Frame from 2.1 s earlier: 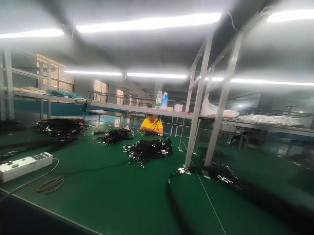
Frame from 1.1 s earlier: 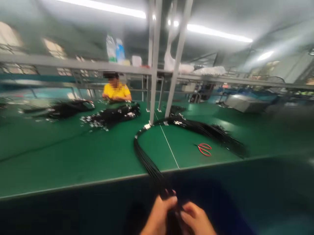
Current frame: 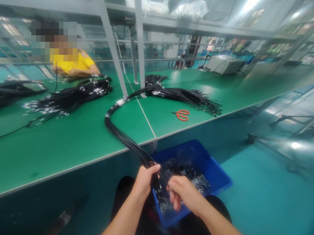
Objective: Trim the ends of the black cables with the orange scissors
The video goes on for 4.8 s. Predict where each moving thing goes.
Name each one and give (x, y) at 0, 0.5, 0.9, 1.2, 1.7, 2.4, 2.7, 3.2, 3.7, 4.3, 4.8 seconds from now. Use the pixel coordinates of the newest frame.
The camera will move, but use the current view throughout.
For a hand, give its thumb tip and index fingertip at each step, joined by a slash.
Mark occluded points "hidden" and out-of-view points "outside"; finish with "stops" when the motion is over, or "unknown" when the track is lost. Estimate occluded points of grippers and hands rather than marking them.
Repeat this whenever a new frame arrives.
left hand: (157, 160)/(159, 164) (153, 156)/(154, 155) (154, 155)/(155, 154) (156, 157)/(158, 157) (162, 164)/(158, 168) (162, 164)/(159, 169) (162, 168)/(159, 172) (162, 166)/(159, 174) (164, 166)/(159, 173) (162, 171)/(159, 175) (162, 172)/(159, 177)
right hand: (166, 179)/(168, 188) (182, 186)/(183, 198) (171, 188)/(176, 196) (163, 180)/(167, 186) (169, 179)/(172, 189) (166, 185)/(168, 194) (165, 179)/(169, 188) (169, 186)/(169, 198) (162, 192)/(167, 198) (175, 196)/(179, 207) (164, 187)/(168, 197)

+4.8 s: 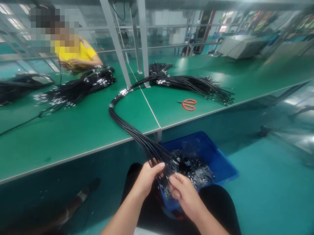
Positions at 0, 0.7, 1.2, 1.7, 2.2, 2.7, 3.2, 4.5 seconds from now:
left hand: (166, 162)/(163, 166) (167, 155)/(162, 161) (167, 159)/(161, 165) (174, 158)/(169, 166) (163, 147)/(163, 152) (168, 150)/(162, 156) (167, 150)/(165, 156) (168, 158)/(164, 162)
right hand: (168, 176)/(172, 185) (178, 181)/(178, 191) (169, 171)/(171, 177) (179, 173)/(179, 177) (190, 182)/(193, 193) (183, 159)/(181, 161) (168, 164)/(168, 167) (165, 170)/(168, 176)

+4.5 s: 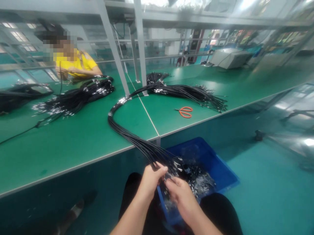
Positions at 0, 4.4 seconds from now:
long bundle of black cables: (112, 122) (97, 130)
left hand: (168, 167)/(164, 171) (116, 146)/(109, 157)
right hand: (165, 179)/(169, 186) (167, 184)/(163, 178)

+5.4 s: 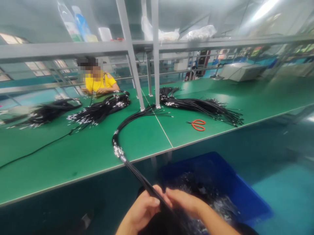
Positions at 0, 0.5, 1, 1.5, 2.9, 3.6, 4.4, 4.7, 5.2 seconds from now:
left hand: (162, 201)/(162, 196) (167, 200)/(165, 196) (174, 194)/(172, 189) (183, 193)/(181, 195) (178, 178)/(174, 181) (177, 176)/(173, 179) (177, 183)/(173, 185) (186, 207)/(182, 210) (186, 195)/(181, 205)
right hand: (164, 186)/(162, 202) (176, 204)/(180, 201) (188, 198)/(191, 198) (186, 201)/(187, 212) (197, 221)/(202, 228) (198, 227)/outside (190, 221)/(198, 231) (195, 213)/(200, 224) (207, 227)/outside

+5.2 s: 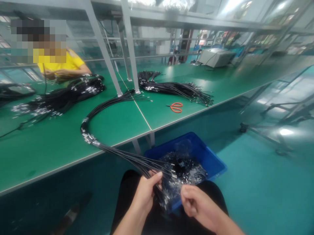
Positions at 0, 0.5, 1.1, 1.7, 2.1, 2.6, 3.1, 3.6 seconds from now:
left hand: (163, 171)/(158, 180) (162, 171)/(161, 176) (161, 168)/(156, 177) (162, 168)/(157, 176) (161, 167)/(158, 174) (158, 161)/(153, 167) (161, 162)/(155, 168) (161, 159)/(155, 165)
right hand: (179, 191)/(186, 200) (167, 188)/(173, 198) (175, 187)/(181, 204) (174, 190)/(180, 199) (163, 193)/(168, 204) (179, 194)/(184, 213) (166, 188)/(172, 206) (167, 188)/(171, 204)

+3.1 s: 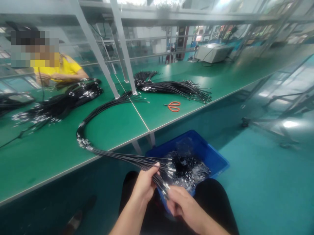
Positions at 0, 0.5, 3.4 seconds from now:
long bundle of black cables: (80, 133) (80, 133) (96, 142)
left hand: (161, 162)/(155, 169) (161, 159)/(156, 166) (175, 158)/(175, 153)

